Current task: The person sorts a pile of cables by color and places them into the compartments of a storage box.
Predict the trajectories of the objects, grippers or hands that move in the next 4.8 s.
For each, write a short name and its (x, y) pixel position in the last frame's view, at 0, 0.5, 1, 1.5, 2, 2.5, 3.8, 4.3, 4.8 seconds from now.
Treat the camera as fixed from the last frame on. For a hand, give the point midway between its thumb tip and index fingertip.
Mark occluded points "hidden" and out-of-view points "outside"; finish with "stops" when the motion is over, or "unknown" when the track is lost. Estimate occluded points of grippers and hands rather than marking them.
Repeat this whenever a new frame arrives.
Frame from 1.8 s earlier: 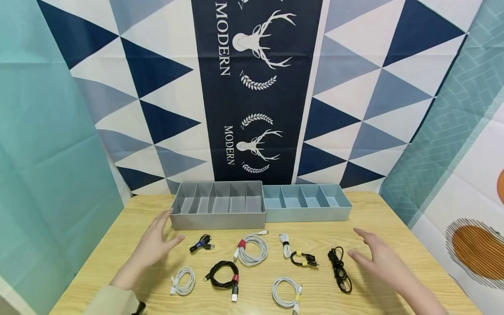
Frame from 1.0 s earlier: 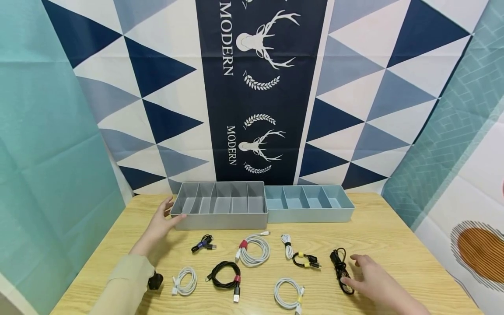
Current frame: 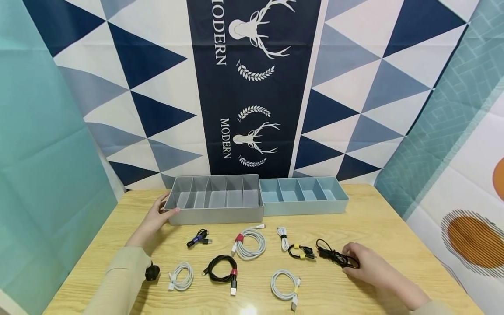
thin black bundled cable: (337, 257) (334, 255) (332, 249) (334, 245) (336, 237) (334, 222) (314, 189) (306, 184) (298, 181)
right hand: (351, 263) (352, 259) (352, 250) (350, 244) (348, 236) (345, 222) (328, 190) (318, 185) (310, 182)

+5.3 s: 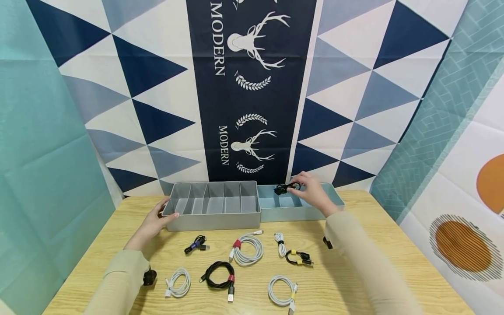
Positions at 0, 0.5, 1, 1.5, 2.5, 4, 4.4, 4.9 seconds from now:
thin black bundled cable: (286, 188) (275, 193) (270, 198) (270, 200) stops
right hand: (296, 188) (286, 192) (281, 197) (280, 198) (286, 195) (308, 191) (311, 197) (315, 213)

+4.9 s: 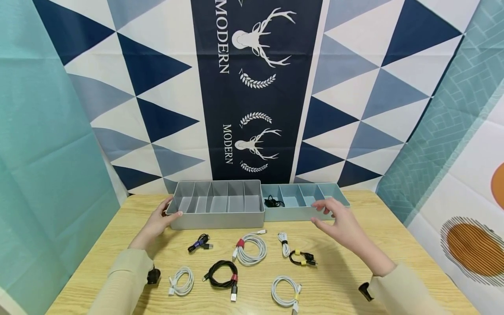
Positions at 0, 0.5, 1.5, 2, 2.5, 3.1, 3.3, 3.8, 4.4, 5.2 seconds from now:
black cable with yellow tie: (302, 258) (302, 258) (302, 258) (302, 257) (303, 255) (307, 252) (307, 247) (309, 237) (311, 227) (314, 205)

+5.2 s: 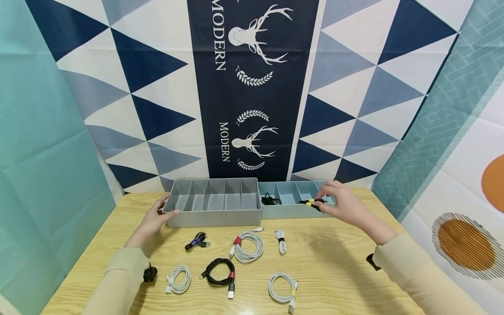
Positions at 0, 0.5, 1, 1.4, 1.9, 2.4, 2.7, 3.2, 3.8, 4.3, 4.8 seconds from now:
black cable with yellow tie: (311, 203) (306, 190) (299, 188) (294, 187) (293, 189) (292, 192) (292, 193) (292, 195) (292, 198) (284, 203) (284, 203)
right hand: (325, 203) (320, 191) (312, 187) (307, 187) (304, 189) (304, 192) stops

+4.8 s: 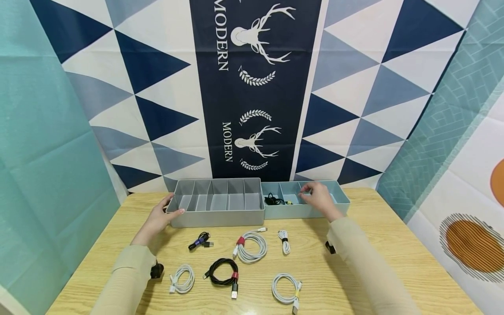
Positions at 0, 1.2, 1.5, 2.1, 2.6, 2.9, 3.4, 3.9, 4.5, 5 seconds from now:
right hand: (309, 194) (305, 186) (303, 184) (297, 187) (289, 194) (283, 201) (271, 220) (262, 238) (251, 263) (247, 275)

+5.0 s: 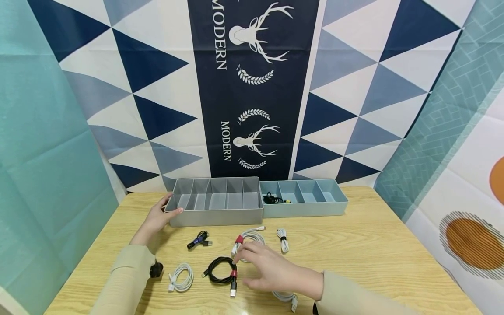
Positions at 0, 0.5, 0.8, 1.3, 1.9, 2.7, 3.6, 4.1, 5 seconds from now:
black coiled cable with red tie: (222, 271) (222, 271) (222, 271) (221, 271) (223, 272) (228, 268) (238, 257) (244, 247) (258, 226)
right hand: (246, 273) (244, 278) (242, 279) (239, 276) (242, 276) (242, 269) (249, 255) (254, 245) (270, 224)

